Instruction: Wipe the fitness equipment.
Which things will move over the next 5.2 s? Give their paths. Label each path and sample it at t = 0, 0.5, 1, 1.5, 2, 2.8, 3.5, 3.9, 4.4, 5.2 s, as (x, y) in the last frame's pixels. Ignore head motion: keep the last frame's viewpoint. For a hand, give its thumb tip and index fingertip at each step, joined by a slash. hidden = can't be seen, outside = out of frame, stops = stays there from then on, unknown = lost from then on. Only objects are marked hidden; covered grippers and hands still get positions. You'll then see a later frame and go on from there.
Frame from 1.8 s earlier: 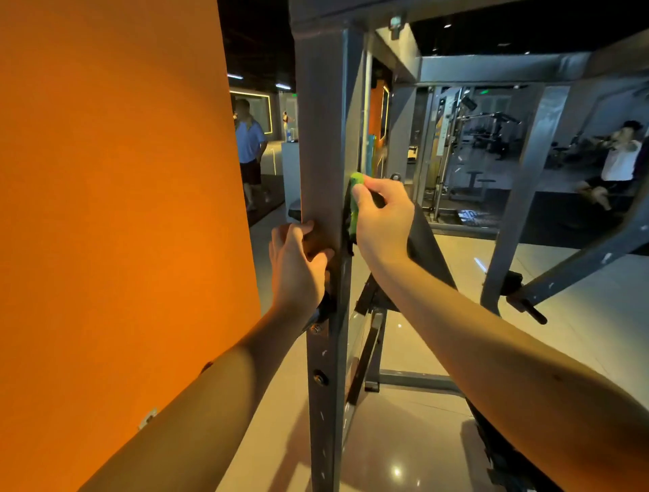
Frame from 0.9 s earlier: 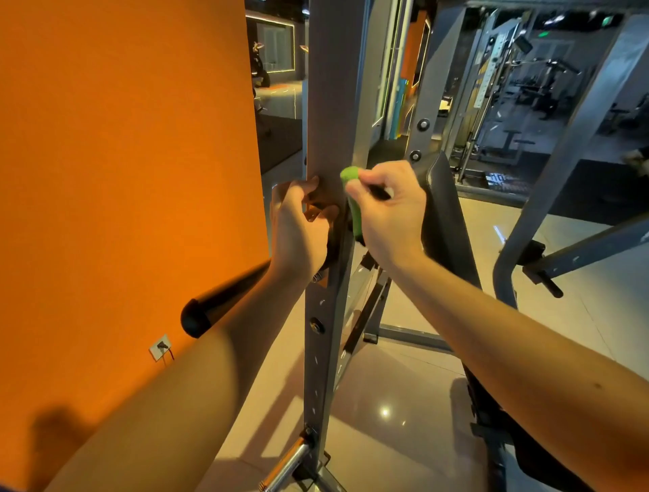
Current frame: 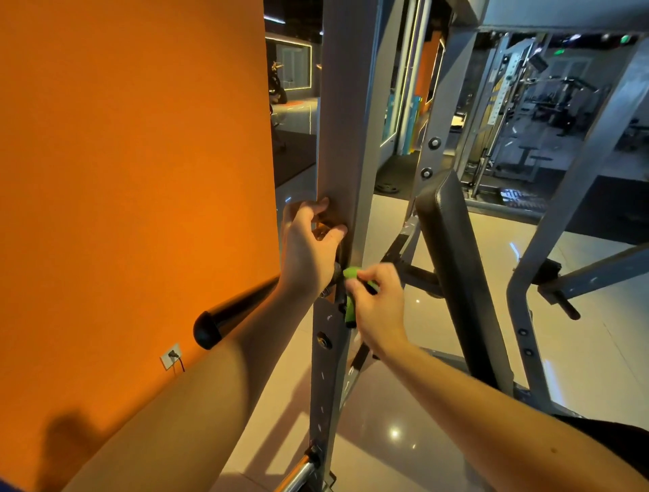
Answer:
green cleaning cloth with black trim: (351, 295) (347, 318) (367, 327) (343, 387) (328, 381) (317, 374) (330, 321) (299, 345) (323, 340) (315, 355)
left hand: (340, 225)/(322, 203) (342, 228)/(322, 207) (347, 329)/(338, 304) (332, 369)/(328, 384) (293, 374)/(298, 381) (309, 357)/(315, 367) (327, 309)/(326, 301) (291, 343)/(290, 335) (322, 333)/(315, 326) (313, 349)/(308, 342)
right hand: (348, 277)/(354, 277) (347, 310)/(351, 307) (364, 325)/(366, 300) (341, 355)/(336, 352) (337, 366)/(336, 371) (325, 354)/(323, 351) (339, 304)/(352, 284) (344, 315)/(370, 288) (349, 352)/(363, 327) (341, 375)/(352, 353)

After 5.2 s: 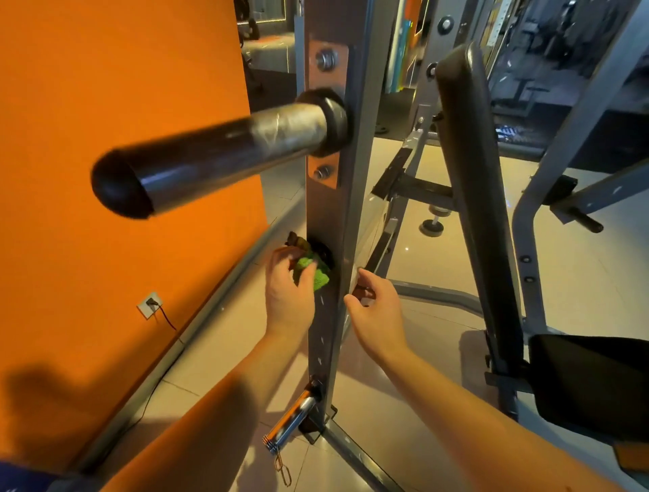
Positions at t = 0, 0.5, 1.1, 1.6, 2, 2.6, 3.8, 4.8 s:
green cleaning cloth with black trim: (312, 270) (318, 297) (317, 298) (323, 303) (317, 284) (321, 319) (323, 353) (319, 383)
left hand: (309, 264)/(302, 255) (320, 293)/(316, 283) (318, 302)/(310, 285) (320, 303)/(323, 296) (315, 276)/(314, 275) (320, 315)/(320, 315) (318, 344)/(320, 344) (312, 377)/(314, 371)
right hand: (346, 293)/(358, 268) (338, 298)/(347, 284) (332, 308)/(347, 288) (338, 310)/(349, 288) (336, 311)/(349, 286) (333, 330)/(346, 305) (334, 341)/(346, 318) (330, 369)/(340, 348)

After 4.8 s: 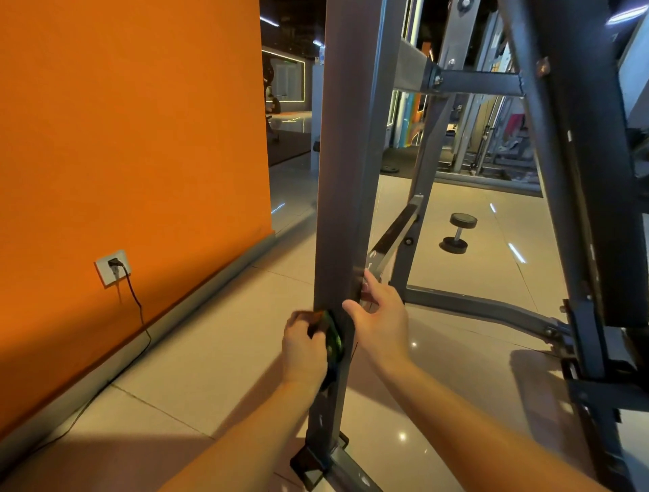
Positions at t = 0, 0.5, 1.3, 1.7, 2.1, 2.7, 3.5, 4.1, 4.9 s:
green cleaning cloth with black trim: (330, 338) (327, 351) (344, 475) outside (343, 486) (313, 430) (319, 414) (322, 429) (324, 461)
left hand: (318, 328)/(322, 317) (318, 337)/(323, 330) (331, 442)/(349, 442) outside (341, 474)/(338, 477) (318, 433)/(323, 429) (309, 411)/(310, 405) (320, 430)/(321, 425) (313, 458)/(318, 458)
right hand: (349, 297)/(365, 265) (347, 298)/(366, 266) (348, 458)/(348, 441) outside (344, 469)/(343, 468) (329, 411)/(334, 394) (331, 415)/(332, 402) (330, 416)/(333, 403) (333, 418)/(346, 390)

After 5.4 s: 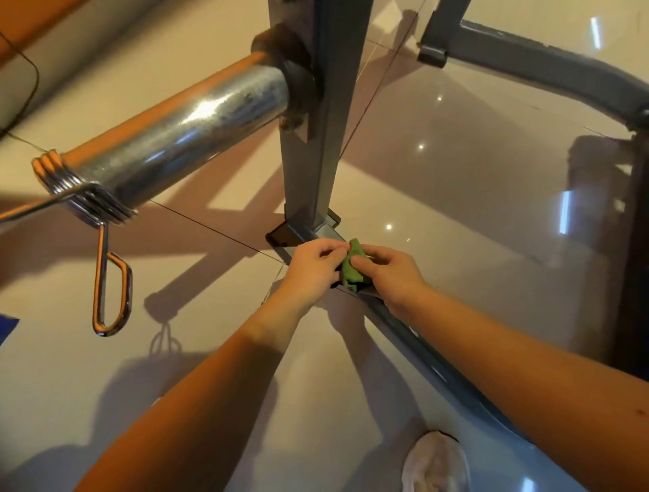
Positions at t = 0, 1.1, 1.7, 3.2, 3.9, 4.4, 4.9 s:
green cleaning cloth with black trim: (354, 266) (307, 244) (308, 244) (378, 286) (367, 275) (372, 282) (380, 288)
left hand: (339, 247)/(347, 246) (295, 236)/(292, 230) (302, 236)/(297, 231) (323, 231)/(311, 236) (325, 233)/(309, 233) (345, 259)/(335, 243) (362, 271)/(350, 256)
right hand: (354, 255)/(350, 246) (341, 233)/(336, 212) (331, 212)/(331, 178) (383, 287)/(384, 282) (365, 288)/(367, 275) (376, 303)/(375, 292) (376, 312)/(381, 299)

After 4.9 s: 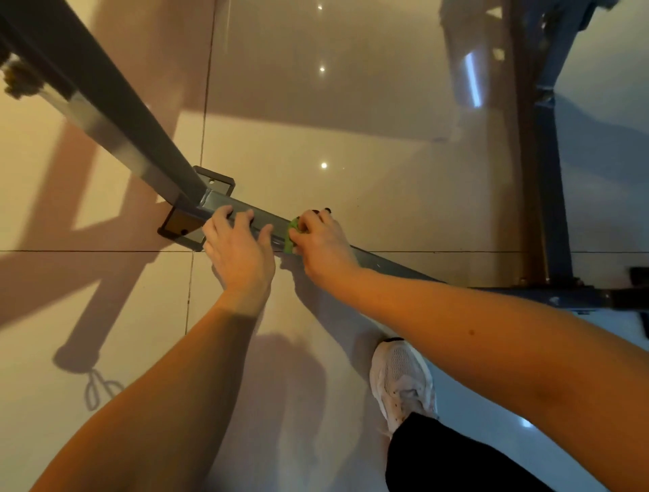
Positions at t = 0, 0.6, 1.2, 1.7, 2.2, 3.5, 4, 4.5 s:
green cleaning cloth with black trim: (293, 234) (339, 252) (311, 243) (353, 258) (405, 279) (509, 305) (496, 301) (523, 298)
left hand: (267, 225)/(250, 215) (299, 236)/(273, 219) (296, 237)/(271, 219) (323, 249)/(288, 227) (363, 266)/(336, 243) (425, 287)/(418, 272) (435, 291)/(425, 276) (434, 291)/(425, 274)
right hand: (299, 258)/(299, 244) (339, 274)/(343, 263) (317, 264)/(316, 244) (354, 273)/(354, 253) (409, 298)/(405, 284) (513, 310)/(510, 303) (499, 321)/(489, 292) (517, 323)/(518, 301)

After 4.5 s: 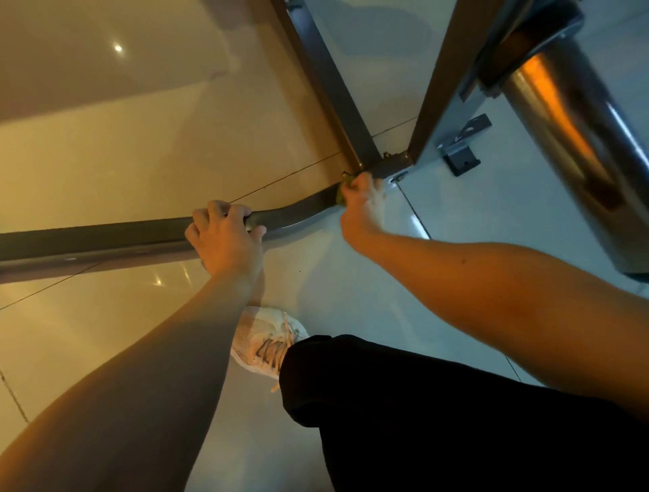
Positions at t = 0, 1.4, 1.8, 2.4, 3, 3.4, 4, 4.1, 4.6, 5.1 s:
green cleaning cloth with black trim: (344, 191) (319, 242) (335, 234) (345, 196) (372, 199) (372, 211) (341, 209) (317, 225) (297, 239) (290, 238)
left hand: (260, 223)/(247, 212) (316, 247)/(311, 240) (337, 235)/(333, 226) (278, 218)/(276, 208) (270, 218)/(267, 208) (262, 217)/(253, 206) (238, 222)/(223, 209) (236, 223)/(224, 210) (237, 222)/(222, 208) (241, 220)/(224, 211)
right hand: (347, 214)/(343, 195) (334, 228)/(334, 217) (345, 223)/(341, 216) (352, 191)/(352, 185) (384, 199)/(374, 203) (378, 206)/(382, 202) (343, 205)/(349, 201) (319, 219)/(323, 216) (303, 230)/(308, 225) (300, 235)/(304, 230)

